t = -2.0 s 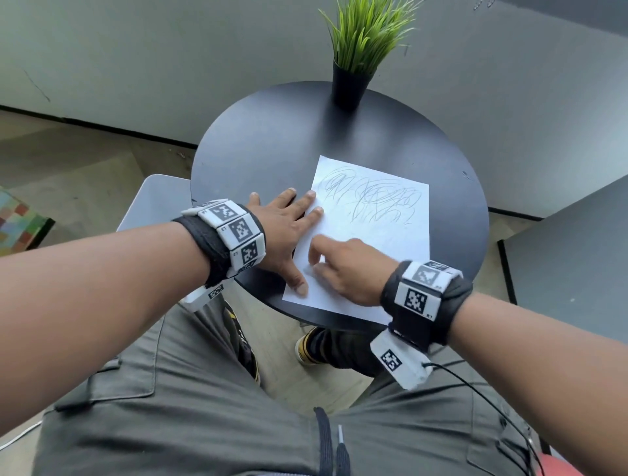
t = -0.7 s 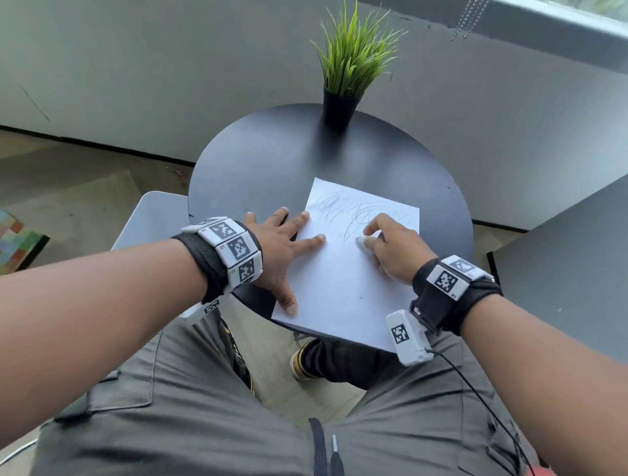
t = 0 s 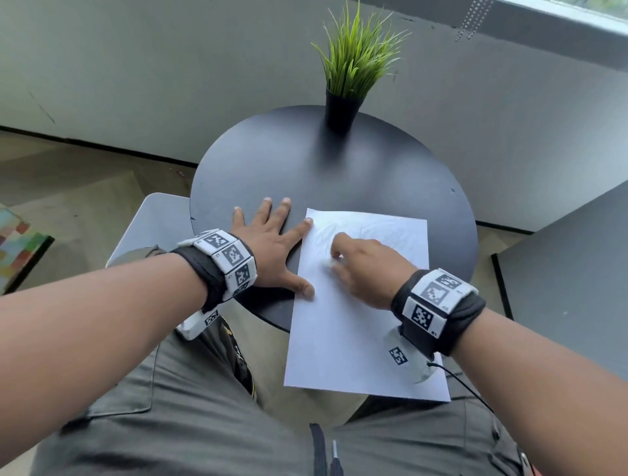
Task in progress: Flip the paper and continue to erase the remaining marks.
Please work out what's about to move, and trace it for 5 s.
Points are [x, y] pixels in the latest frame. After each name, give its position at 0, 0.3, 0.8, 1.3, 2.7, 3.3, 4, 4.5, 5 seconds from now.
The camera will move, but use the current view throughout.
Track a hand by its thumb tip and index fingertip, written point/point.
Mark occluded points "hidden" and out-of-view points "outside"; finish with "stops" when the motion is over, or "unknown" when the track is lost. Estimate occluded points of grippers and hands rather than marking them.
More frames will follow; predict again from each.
white paper sheet: [367, 299] [363, 311] stops
small white eraser: [334, 264] [326, 238] [308, 251] [328, 222] [307, 259] [335, 234] [333, 237] [331, 239] [333, 243]
left hand: [319, 293]/[310, 216] [317, 298]/[312, 217] [317, 300]/[313, 221] [314, 301]/[312, 221] [316, 302]/[315, 221] [314, 308]/[323, 226] stops
right hand: [329, 261]/[341, 258] [322, 238]/[338, 237] [312, 255]/[315, 242] [330, 224]/[341, 221] [316, 267]/[320, 256] [338, 240]/[343, 234] [330, 262]/[324, 250] [339, 246]/[339, 240] [325, 281]/[320, 275]

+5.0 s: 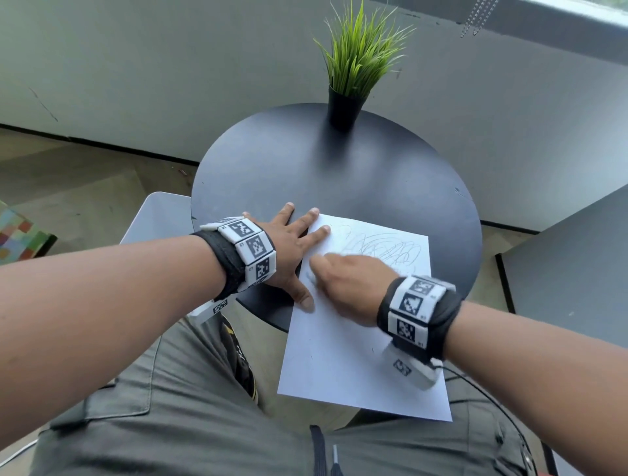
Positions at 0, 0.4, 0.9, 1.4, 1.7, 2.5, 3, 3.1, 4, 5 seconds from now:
white paper sheet: [367, 313] [367, 313] [367, 313] [367, 313] [367, 313] [367, 313] [360, 317] [353, 322] stops
left hand: [315, 310]/[325, 226] [315, 309]/[326, 225] [315, 309]/[332, 228] [310, 308]/[332, 228] [311, 308]/[333, 229] [312, 308]/[338, 231] [345, 306]/[338, 233] [339, 309]/[339, 230] [331, 315]/[341, 230] [333, 316]/[353, 236]
right hand: [327, 281]/[322, 276] [335, 267]/[338, 270] [341, 256]/[345, 250] [343, 269]/[333, 260] [349, 260]/[341, 247] [338, 283]/[340, 275] [337, 281]/[344, 278] [343, 270]/[347, 266] [343, 296]/[341, 290] [357, 281]/[358, 275]

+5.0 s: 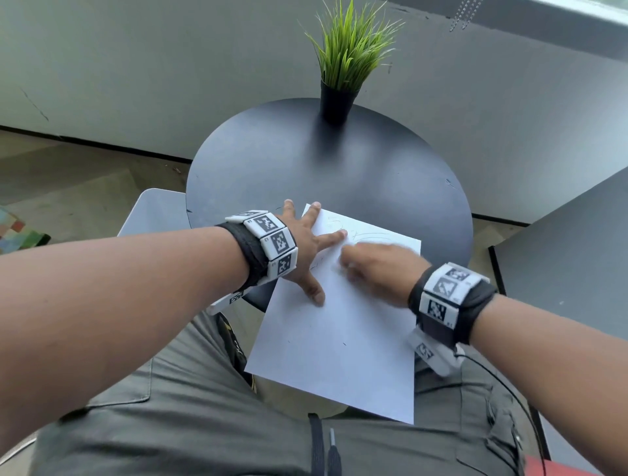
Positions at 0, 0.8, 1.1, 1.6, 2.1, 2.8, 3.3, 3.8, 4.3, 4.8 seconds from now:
white paper sheet: [345, 308] [345, 308] [345, 308] [345, 308] [345, 308] [337, 303] stops
small white eraser: hidden hidden hidden hidden [372, 241] [348, 256] hidden hidden hidden hidden
left hand: [328, 305]/[346, 227] [326, 307]/[346, 226] [325, 309]/[345, 226] [325, 308]/[346, 224] [326, 309]/[342, 225] [324, 310]/[332, 228] [320, 312]/[336, 229] [322, 312]/[341, 231] [322, 312]/[346, 235] [322, 312]/[346, 235]
right hand: [351, 270]/[352, 265] [343, 278]/[338, 269] [344, 268]/[337, 256] [351, 265]/[350, 256] [375, 241]/[389, 244] [348, 256]/[353, 255] [332, 298]/[326, 287] [367, 258]/[366, 256] [352, 300]/[341, 291] [356, 275]/[350, 266]

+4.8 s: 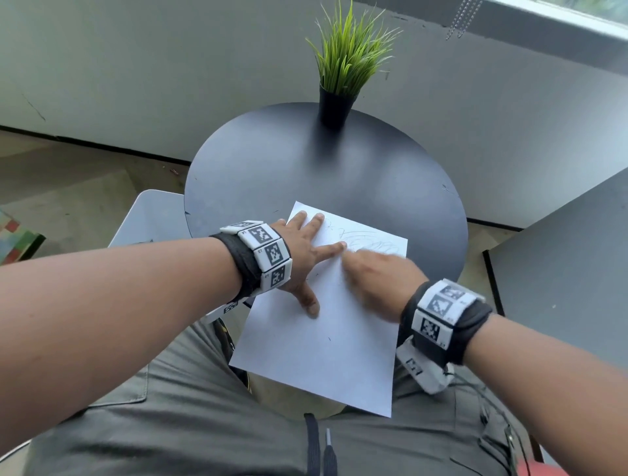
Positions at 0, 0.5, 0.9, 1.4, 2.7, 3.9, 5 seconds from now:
small white eraser: hidden hidden [360, 262] hidden hidden hidden [373, 264]
left hand: [320, 313]/[343, 237] [321, 314]/[347, 239] [322, 314]/[348, 240] [321, 314]/[347, 239] [335, 317]/[343, 241] [329, 316]/[350, 243] [329, 316]/[349, 243]
right hand: [353, 277]/[348, 268] [356, 288]/[351, 280] [365, 265]/[369, 263] [362, 273]/[357, 266] [362, 281]/[366, 276] [367, 293]/[363, 285] [377, 264]/[383, 264]

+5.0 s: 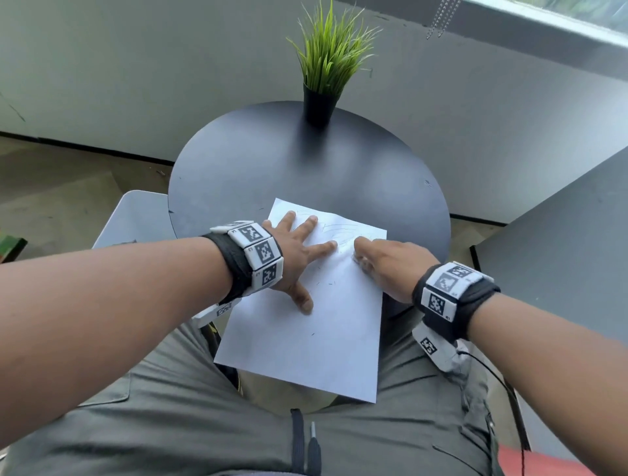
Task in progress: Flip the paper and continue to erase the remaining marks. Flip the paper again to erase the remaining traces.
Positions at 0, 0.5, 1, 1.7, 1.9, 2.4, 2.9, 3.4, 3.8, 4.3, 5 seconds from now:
white paper sheet: [313, 297] [301, 293] [302, 292] [302, 292] [302, 292] [302, 292] [302, 292] [302, 292] [302, 292] [308, 287] [350, 121]
small white eraser: [357, 259] hidden hidden [357, 263] [331, 297] [361, 272] [370, 261] [379, 251] [386, 243] [382, 255] [394, 241]
left hand: [314, 312]/[334, 240] [320, 313]/[327, 238] [321, 313]/[331, 236] [324, 312]/[341, 240] [324, 314]/[339, 238] [325, 314]/[341, 238] [324, 313]/[340, 237] [324, 313]/[340, 237] [324, 310]/[336, 239] [298, 247]/[306, 198] [321, 95]/[326, 0]
right hand: [361, 259]/[367, 260] [337, 287]/[341, 278] [354, 274]/[360, 268] [358, 265]/[370, 262] [345, 307]/[348, 298] [360, 273]/[374, 269] [347, 285]/[355, 279] [363, 257]/[370, 254] [390, 241]/[398, 244] [367, 256]/[373, 251] [412, 145]/[428, 155]

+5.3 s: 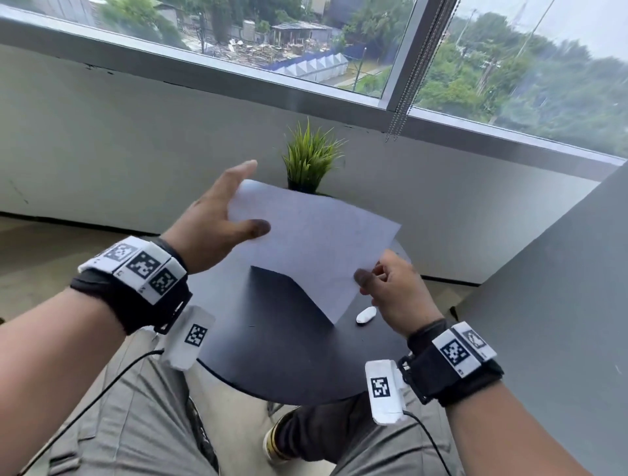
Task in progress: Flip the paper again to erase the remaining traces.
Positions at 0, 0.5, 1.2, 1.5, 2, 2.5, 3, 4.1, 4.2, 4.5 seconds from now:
white paper sheet: [314, 243] [285, 294] [297, 315] [302, 324] [282, 348] [311, 333] [318, 320] stops
small white eraser: [366, 315] hidden hidden hidden [379, 300] [318, 297] [282, 294] [264, 340] [273, 329] [273, 334]
left hand: [272, 225]/[259, 165] [233, 268]/[224, 257] [263, 349]/[261, 320] [267, 355]/[264, 339] [266, 342]/[259, 289] [258, 357]/[270, 287] [264, 353]/[273, 280] [259, 367]/[271, 285] stops
right hand: [357, 268]/[367, 275] [363, 311]/[363, 301] [376, 299]/[382, 310] [371, 316]/[367, 312] [380, 295]/[380, 289] [315, 298]/[322, 295] [279, 292]/[287, 288] [263, 339]/[264, 332] [268, 331]/[270, 325] [270, 339]/[270, 332]

